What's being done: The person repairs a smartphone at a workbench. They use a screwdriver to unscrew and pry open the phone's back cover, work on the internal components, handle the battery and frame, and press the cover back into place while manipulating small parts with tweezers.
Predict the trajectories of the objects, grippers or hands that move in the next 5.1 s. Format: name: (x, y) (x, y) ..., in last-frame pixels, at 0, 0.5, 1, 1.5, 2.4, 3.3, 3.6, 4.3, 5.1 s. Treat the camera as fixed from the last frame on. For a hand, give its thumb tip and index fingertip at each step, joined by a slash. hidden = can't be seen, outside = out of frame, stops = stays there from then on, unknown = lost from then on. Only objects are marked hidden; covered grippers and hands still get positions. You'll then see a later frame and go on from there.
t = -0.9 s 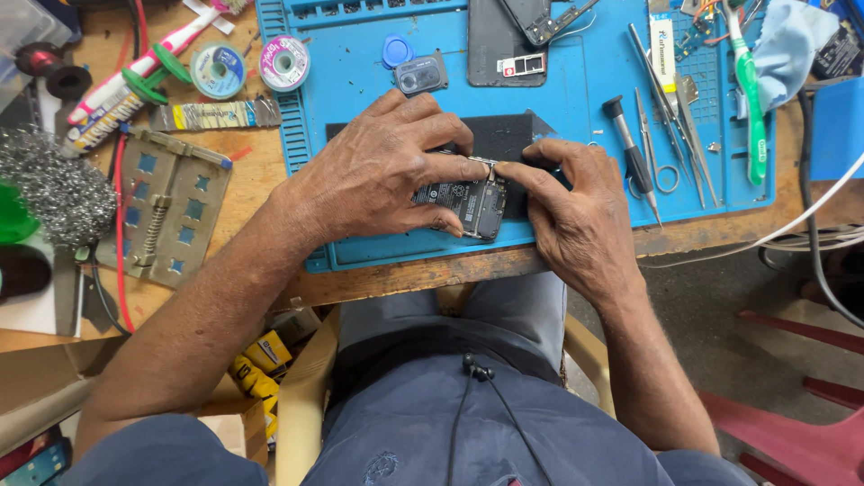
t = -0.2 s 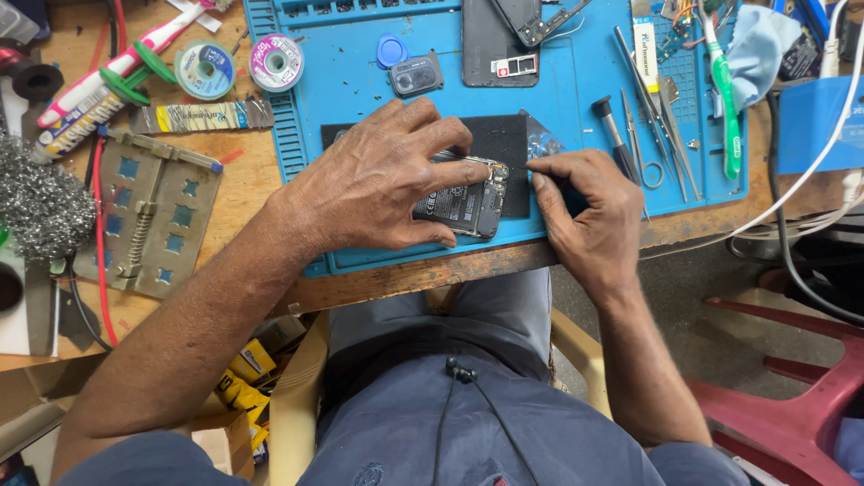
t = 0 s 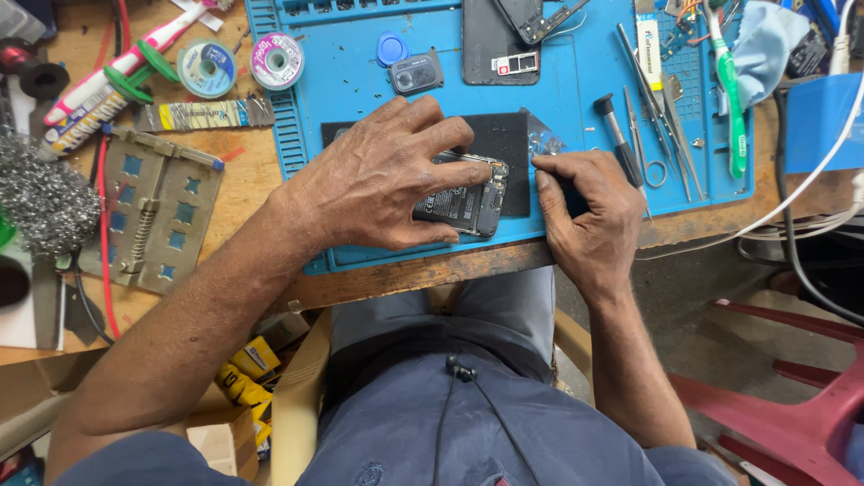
long metal tweezers: (644, 86) (644, 86) (644, 86) (644, 86) (644, 86) (644, 86) (644, 86) (644, 86) (696, 62)
left hand: (444, 241)/(483, 173) (444, 236)/(485, 172) (445, 236)/(471, 158) (441, 237)/(478, 172) (442, 235)/(483, 163) (472, 225)/(472, 131) (476, 107)/(454, 87) (453, 95)/(431, 65) (455, 233)/(468, 136)
right hand: (540, 173)/(541, 161) (539, 175)/(541, 160) (541, 175)/(541, 160) (539, 175)/(538, 160) (536, 173)/(538, 160) (700, 156)/(709, 148) (734, 149)/(742, 119) (637, 153)/(646, 132) (707, 113)/(707, 102)

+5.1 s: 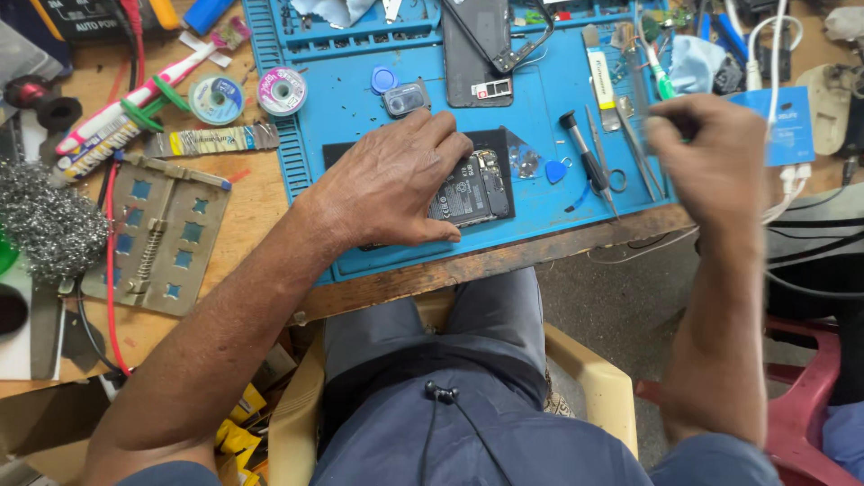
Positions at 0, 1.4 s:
long metal tweezers: (644, 84) (554, 223)
right hand: (659, 126)/(657, 117) (509, 200)/(509, 180)

